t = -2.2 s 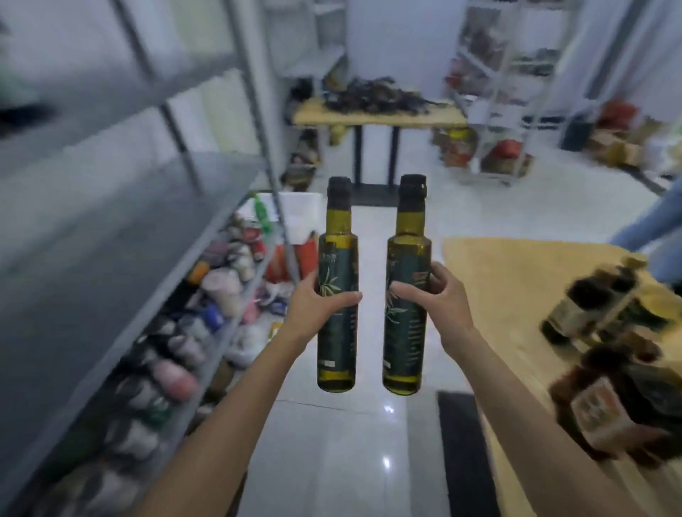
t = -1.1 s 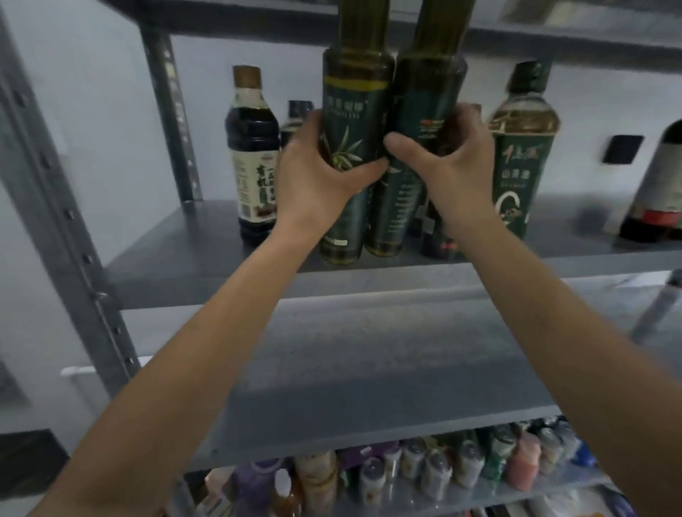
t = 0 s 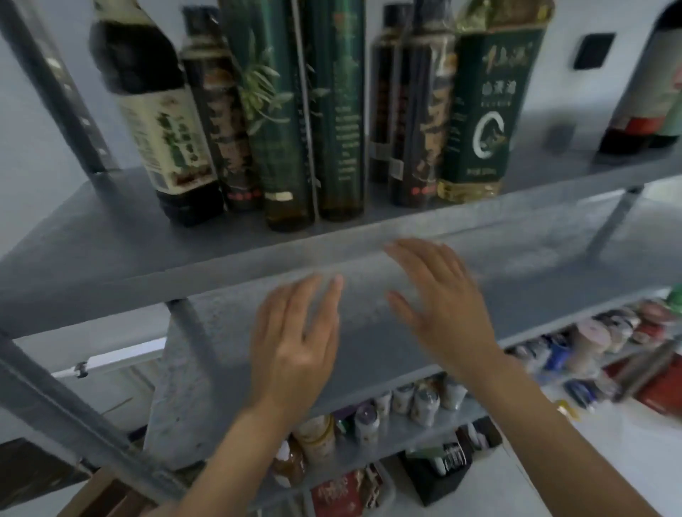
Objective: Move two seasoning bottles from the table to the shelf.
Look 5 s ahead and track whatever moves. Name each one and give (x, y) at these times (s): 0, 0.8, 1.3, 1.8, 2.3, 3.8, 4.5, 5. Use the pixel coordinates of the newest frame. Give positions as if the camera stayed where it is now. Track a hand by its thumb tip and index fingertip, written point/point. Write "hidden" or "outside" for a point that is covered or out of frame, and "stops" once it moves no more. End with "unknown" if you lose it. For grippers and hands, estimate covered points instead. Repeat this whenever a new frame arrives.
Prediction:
amber sesame oil bottle: hidden hidden hidden hidden hidden outside (594, 58) (547, 53)
large square soy sauce bottle: hidden hidden hidden hidden hidden outside outside (602, 56)
left hand: (331, 306)/(329, 272) outside unknown
right hand: (387, 287)/(390, 245) outside unknown

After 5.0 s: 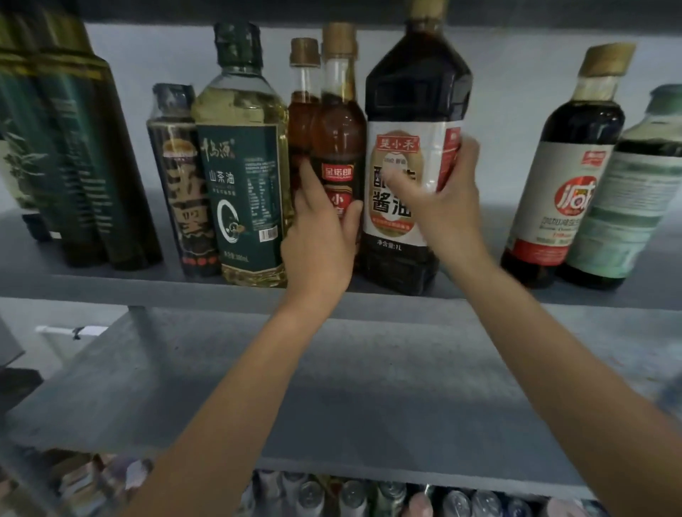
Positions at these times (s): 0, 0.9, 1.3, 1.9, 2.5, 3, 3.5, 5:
amber sesame oil bottle: (339, 149) (336, 175) stops
left hand: (359, 196)/(304, 150) (436, 455)/(442, 412) outside unknown
right hand: (388, 171)/(433, 144) (459, 469)/(484, 421) outside unknown

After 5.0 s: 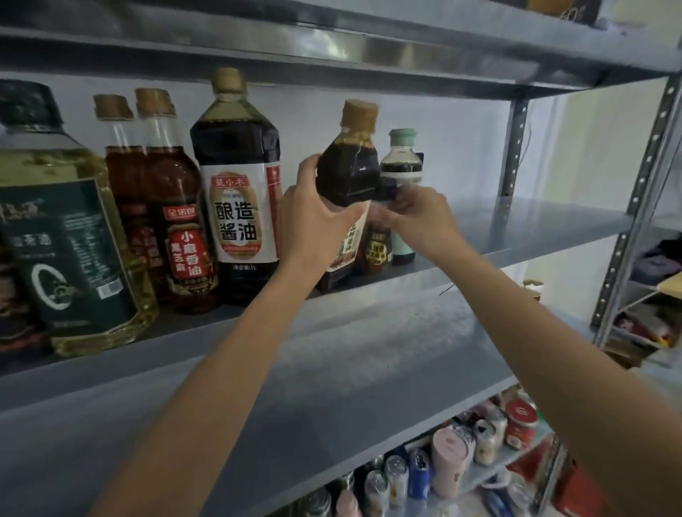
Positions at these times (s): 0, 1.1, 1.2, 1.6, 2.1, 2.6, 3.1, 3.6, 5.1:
soy sauce bottle with cream label: (343, 197) (321, 197) (305, 222) stops
left hand: (366, 198)/(327, 154) (340, 286)/(304, 252) (345, 308)/(324, 273) outside unknown
right hand: (367, 208)/(378, 205) (371, 273)/(385, 249) (383, 284)/(401, 253) outside unknown

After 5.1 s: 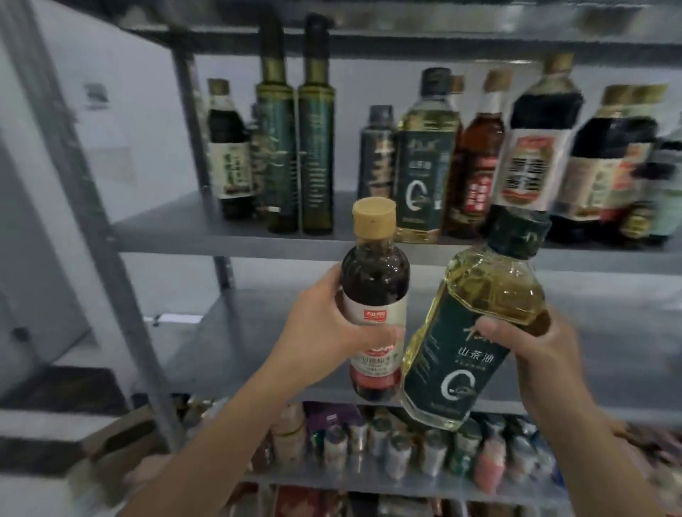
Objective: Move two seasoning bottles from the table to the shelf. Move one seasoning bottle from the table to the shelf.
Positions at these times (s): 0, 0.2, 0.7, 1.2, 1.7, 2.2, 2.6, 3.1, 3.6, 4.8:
soy sauce bottle with red and white label: (375, 304) (335, 296) (146, 186) (169, 144) (191, 145) (189, 150) (170, 165) hidden hidden hidden
camellia oil bottle with green cap: (471, 330) (420, 318) (227, 212) (228, 150) (242, 156) (248, 159) (221, 168) hidden hidden hidden
left hand: (397, 337)/(380, 278) (357, 326)/(334, 269) (154, 215)/(122, 171) (151, 154)/(115, 118) (168, 165)/(146, 141) (167, 200)/(141, 172) (263, 422)/(273, 378) outside outside unknown
right hand: (477, 343)/(478, 295) (424, 338)/(420, 281) (171, 210)/(204, 180) (154, 128)/(194, 121) (175, 186)/(214, 161) (186, 199)/(227, 175) (296, 391)/(322, 371) outside unknown

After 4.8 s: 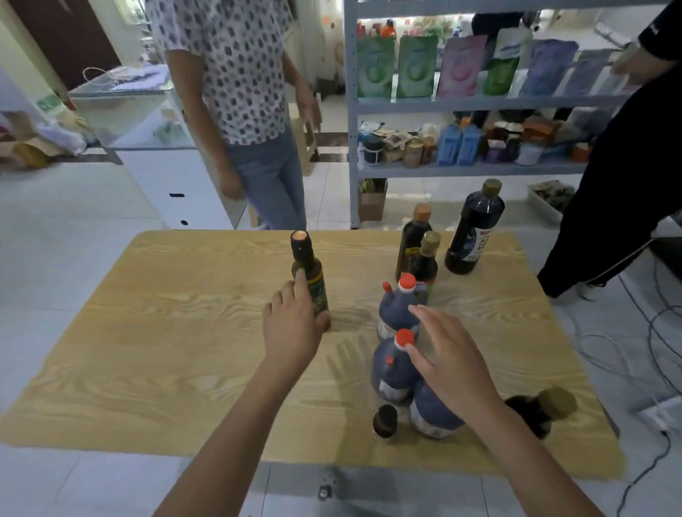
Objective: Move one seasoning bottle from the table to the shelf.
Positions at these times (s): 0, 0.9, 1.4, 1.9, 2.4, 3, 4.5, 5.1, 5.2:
tall green olive oil bottle with gold-topped cap: (309, 279) (313, 313) (266, 467) hidden hidden hidden hidden hidden hidden
left hand: (327, 306)/(298, 266) (326, 293)/(317, 289) (269, 442)/(251, 446) unknown
right hand: (406, 339)/(409, 305) (388, 340)/(393, 308) (417, 409)/(405, 368) unknown

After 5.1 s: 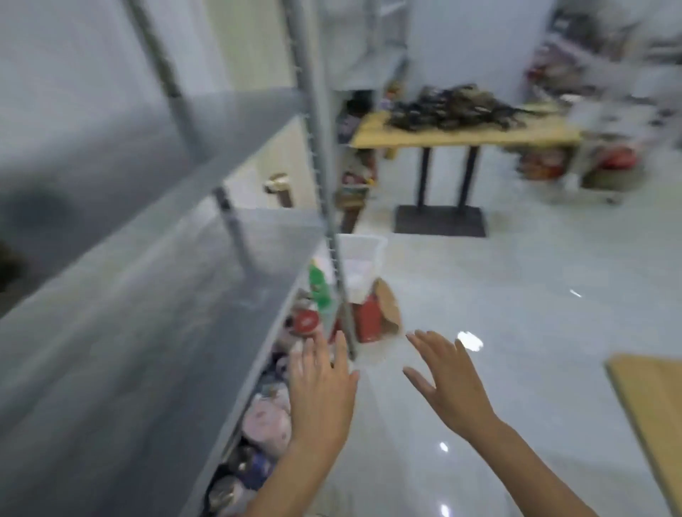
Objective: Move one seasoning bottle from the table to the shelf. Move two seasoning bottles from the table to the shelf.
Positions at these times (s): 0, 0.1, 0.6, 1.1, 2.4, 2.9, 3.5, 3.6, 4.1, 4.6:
vinegar jug with red cap: hidden hidden hidden hidden hidden hidden hidden hidden (411, 307) (306, 168)
vinegar bottle with red and yellow label: hidden hidden hidden hidden hidden hidden hidden outside (500, 306) (357, 149)
left hand: (353, 386)/(333, 355) (411, 426)/(398, 376) outside unknown
right hand: (407, 361)/(408, 342) (479, 399)/(478, 391) outside unknown

